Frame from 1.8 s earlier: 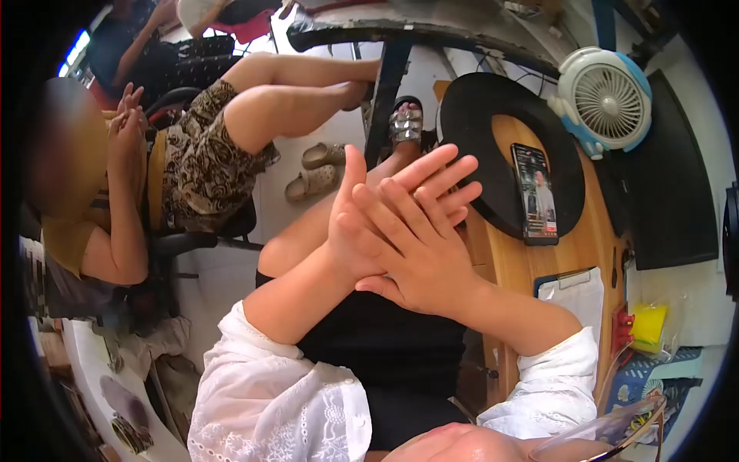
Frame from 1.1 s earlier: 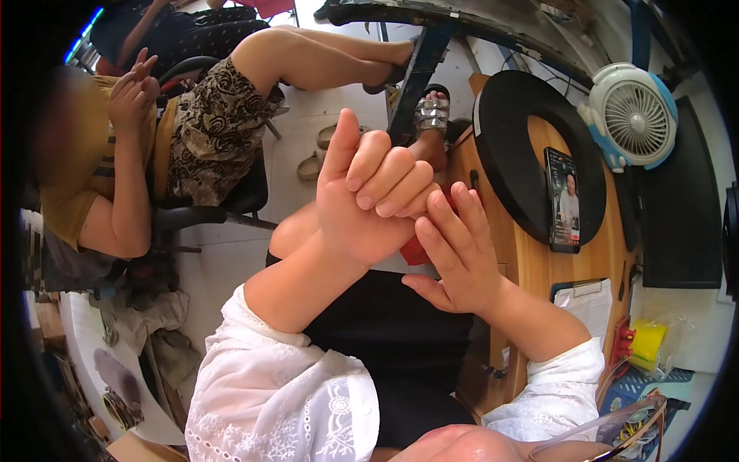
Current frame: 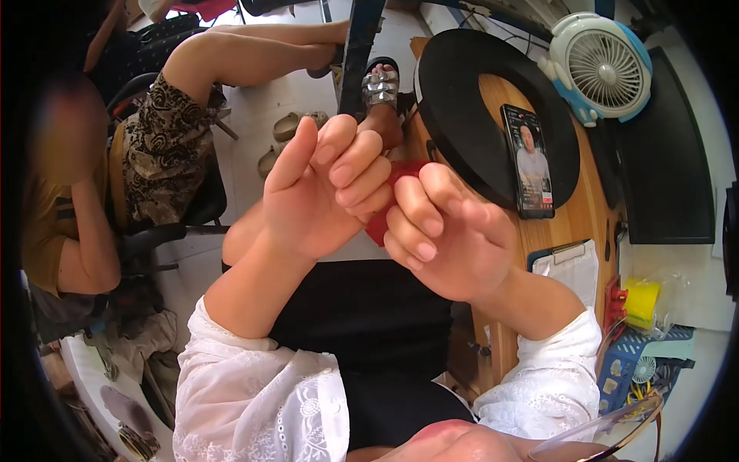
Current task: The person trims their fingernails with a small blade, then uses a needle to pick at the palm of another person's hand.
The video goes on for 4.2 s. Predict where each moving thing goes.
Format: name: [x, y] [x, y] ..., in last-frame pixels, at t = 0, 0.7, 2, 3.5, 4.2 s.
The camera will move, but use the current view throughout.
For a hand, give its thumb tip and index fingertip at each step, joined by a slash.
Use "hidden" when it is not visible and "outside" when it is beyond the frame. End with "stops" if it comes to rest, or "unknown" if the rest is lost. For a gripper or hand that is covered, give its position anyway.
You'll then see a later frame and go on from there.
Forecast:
left hand: [306, 120]/[326, 154] [396, 210]/[398, 197] [287, 114]/[316, 173] [416, 252]/[434, 230] [399, 274]/[410, 236]
right hand: [467, 203]/[467, 214] [420, 214]/[457, 218] [456, 192]/[455, 184] [470, 221]/[472, 205] [426, 226]/[443, 207]

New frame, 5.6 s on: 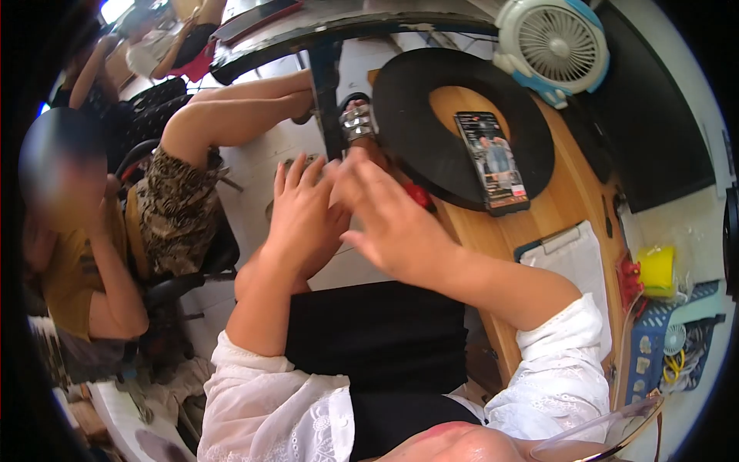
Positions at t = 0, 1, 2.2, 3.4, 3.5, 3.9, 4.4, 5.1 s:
left hand: [341, 203]/[345, 172] [365, 258]/[363, 255] [371, 270]/[370, 266] [390, 269]/[392, 261] [387, 275]/[387, 265] [388, 273]/[392, 266] [371, 247]/[375, 240] [228, 153]/[275, 114]
right hand: [355, 238]/[345, 167] [387, 285]/[382, 275] [384, 288]/[385, 277] [401, 288]/[414, 270] [404, 289]/[414, 272] [393, 297]/[400, 279] [375, 277]/[378, 266] [439, 327]/[433, 320]

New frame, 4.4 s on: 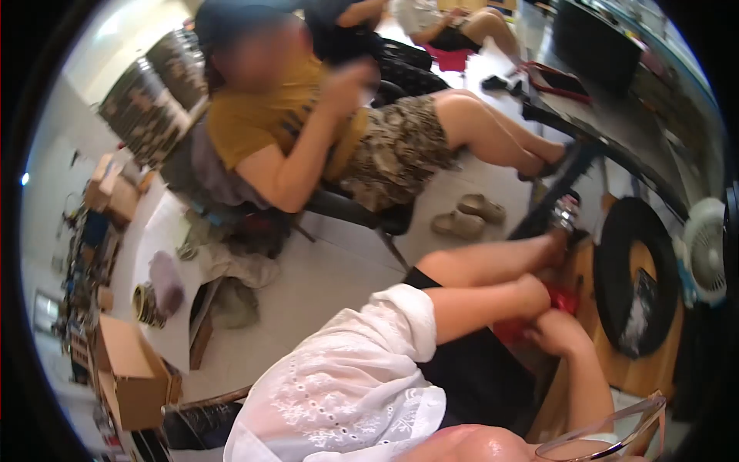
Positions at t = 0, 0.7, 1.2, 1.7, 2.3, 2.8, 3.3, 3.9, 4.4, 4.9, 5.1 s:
small blade with black taped handle: [665, 410] [665, 410] [665, 410] [665, 410] [665, 410] [665, 410] [667, 405] [648, 404] [633, 329] [620, 284] [617, 291]
left hand: [528, 313]/[532, 311] [525, 180]/[572, 188] [558, 218]/[574, 227] [563, 236]/[569, 251] [568, 248]/[571, 264] [568, 251]/[571, 265] [570, 255]/[572, 269] [566, 235]/[550, 263] [583, 295]/[591, 299] [584, 313]/[582, 302] [581, 311]/[578, 309]
right hand: [526, 335]/[529, 329] [552, 394]/[554, 386] [571, 444]/[597, 431] [595, 431]/[606, 421] [624, 426]/[626, 423] [659, 418]/[664, 412] [659, 410]/[665, 407] [639, 420]/[647, 406] [632, 355]/[628, 339] [621, 308]/[612, 294] [606, 308]/[600, 296]

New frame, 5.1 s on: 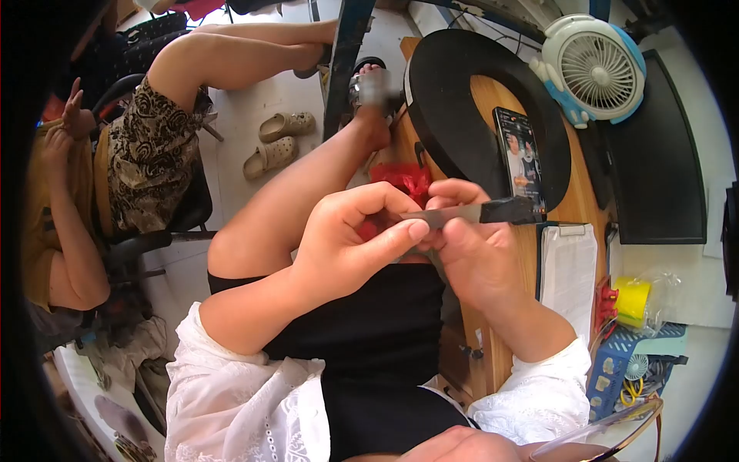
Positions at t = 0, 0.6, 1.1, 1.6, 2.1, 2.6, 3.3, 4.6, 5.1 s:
small blade with black taped handle: [468, 214] [491, 229] [485, 231] [485, 234] [491, 247] [488, 234] [482, 233] [487, 245] [477, 227]
left hand: [420, 231]/[416, 226] [416, 264]/[422, 258] [420, 265]/[420, 259] [420, 259]/[423, 258] [413, 255]/[417, 256] [412, 244]/[425, 245] [413, 251]/[417, 250] [409, 246]/[417, 254] [400, 212]/[412, 220]
right hand: [466, 208]/[445, 189] [466, 242]/[475, 245] [457, 244]/[472, 249] [450, 252]/[462, 249] [439, 267]/[458, 253] [467, 243]/[477, 252] [453, 241]/[478, 244] [436, 263]/[470, 248] [443, 240]/[474, 237]

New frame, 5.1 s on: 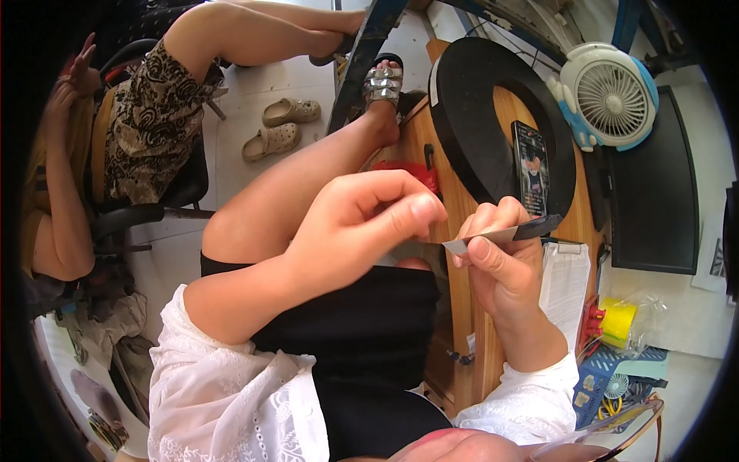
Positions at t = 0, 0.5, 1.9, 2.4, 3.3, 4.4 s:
small blade with black taped handle: [503, 234] [508, 216] [537, 242] [535, 245] [538, 264] [560, 277]
left hand: [431, 211]/[437, 221] [410, 177]/[414, 171] [435, 307]/[458, 273] unknown
right hand: [471, 244]/[496, 244] [490, 210]/[495, 215] [527, 242]/[525, 250] [524, 243]/[521, 252] [504, 273]/[524, 260] [522, 285]/[536, 277]

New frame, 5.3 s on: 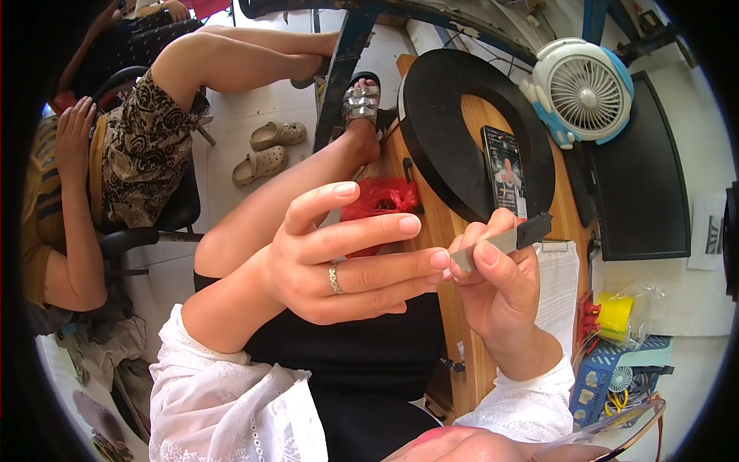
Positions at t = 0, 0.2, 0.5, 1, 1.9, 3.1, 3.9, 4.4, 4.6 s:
small blade with black taped handle: [502, 243] [501, 243] [510, 253] [518, 269] [528, 278] [483, 247] [396, 266] hidden hidden
right hand: [488, 245]/[489, 252] [486, 248]/[488, 252] [481, 262]/[493, 252] [477, 276]/[498, 261] [467, 272]/[494, 262] [454, 247]/[457, 233] [367, 274]/[376, 263] [555, 278]/[533, 259] [485, 300]/[467, 290]

